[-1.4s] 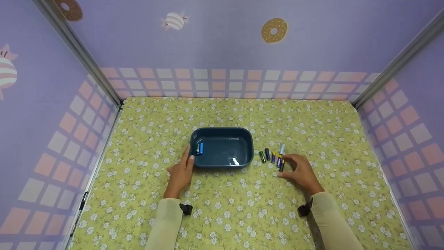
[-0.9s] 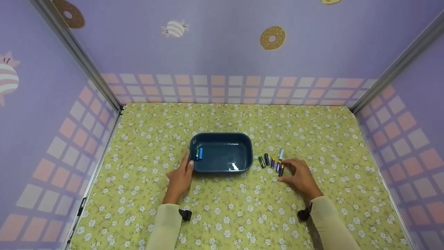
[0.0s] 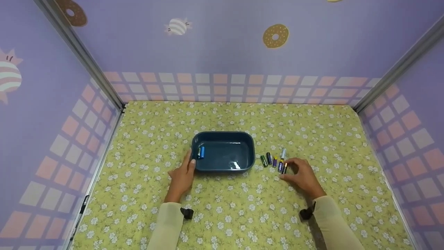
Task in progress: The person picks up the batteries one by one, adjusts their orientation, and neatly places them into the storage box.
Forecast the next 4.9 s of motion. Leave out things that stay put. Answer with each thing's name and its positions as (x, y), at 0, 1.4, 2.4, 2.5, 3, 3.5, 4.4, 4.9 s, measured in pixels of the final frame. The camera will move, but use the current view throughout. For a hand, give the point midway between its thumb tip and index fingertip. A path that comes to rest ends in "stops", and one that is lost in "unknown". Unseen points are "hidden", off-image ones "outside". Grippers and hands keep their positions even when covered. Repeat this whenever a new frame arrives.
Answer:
black battery with gold tip: (284, 168) (276, 153) (260, 140) (256, 139) (242, 136) (229, 138) (212, 142) (206, 145)
right hand: (279, 167) (272, 150) (254, 137) (251, 136) (237, 134) (225, 136) (209, 140) (203, 143)

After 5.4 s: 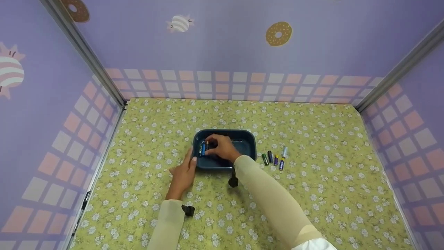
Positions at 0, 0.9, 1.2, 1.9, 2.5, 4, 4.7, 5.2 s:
right hand: (203, 144) (202, 147) (202, 147) (203, 148) (213, 134) (280, 126) (284, 139) (284, 144)

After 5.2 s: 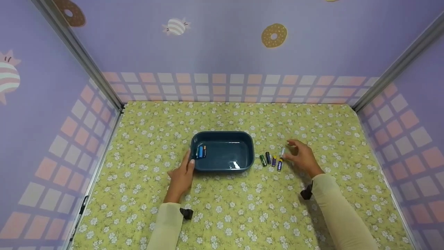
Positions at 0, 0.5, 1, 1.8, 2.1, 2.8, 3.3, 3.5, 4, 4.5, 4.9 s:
pale blue-white battery: (282, 152) (282, 152) (282, 152) (283, 152) (282, 152) (284, 152) (281, 149) (280, 147) (275, 144) (264, 141) (255, 138)
right hand: (282, 145) (281, 148) (280, 149) (278, 149) (278, 149) (279, 149) (277, 147) (276, 145) (271, 142) (261, 138) (251, 135)

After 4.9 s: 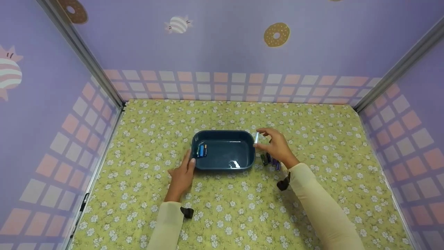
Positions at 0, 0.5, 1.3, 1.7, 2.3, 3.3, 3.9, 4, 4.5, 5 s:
pale blue-white battery: (257, 138) (246, 134) (225, 135) (217, 137) (210, 143) (209, 149) stops
right hand: (252, 135) (241, 131) (220, 133) (212, 136) (206, 140) (205, 147) stops

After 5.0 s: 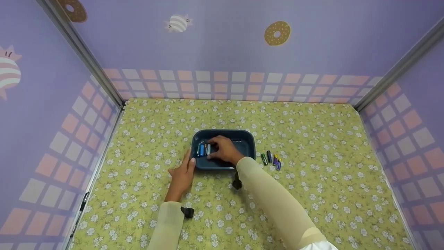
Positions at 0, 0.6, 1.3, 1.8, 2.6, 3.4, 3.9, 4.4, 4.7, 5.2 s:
right hand: (205, 147) (214, 138) (258, 119) (275, 129) (278, 150) (275, 159) stops

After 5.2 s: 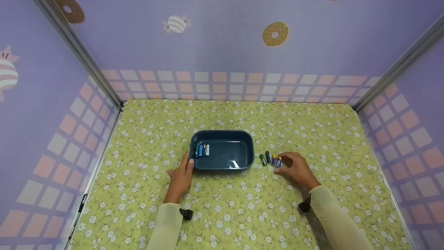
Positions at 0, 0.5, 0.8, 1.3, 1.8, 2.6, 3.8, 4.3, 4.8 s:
blue battery with yellow tip: (278, 162) (277, 158) (274, 155) (264, 149) (251, 142) (230, 137) (210, 143) (210, 148) (211, 149)
right hand: (273, 160) (272, 156) (269, 151) (259, 146) (246, 138) (224, 134) (206, 141) (205, 145) (206, 147)

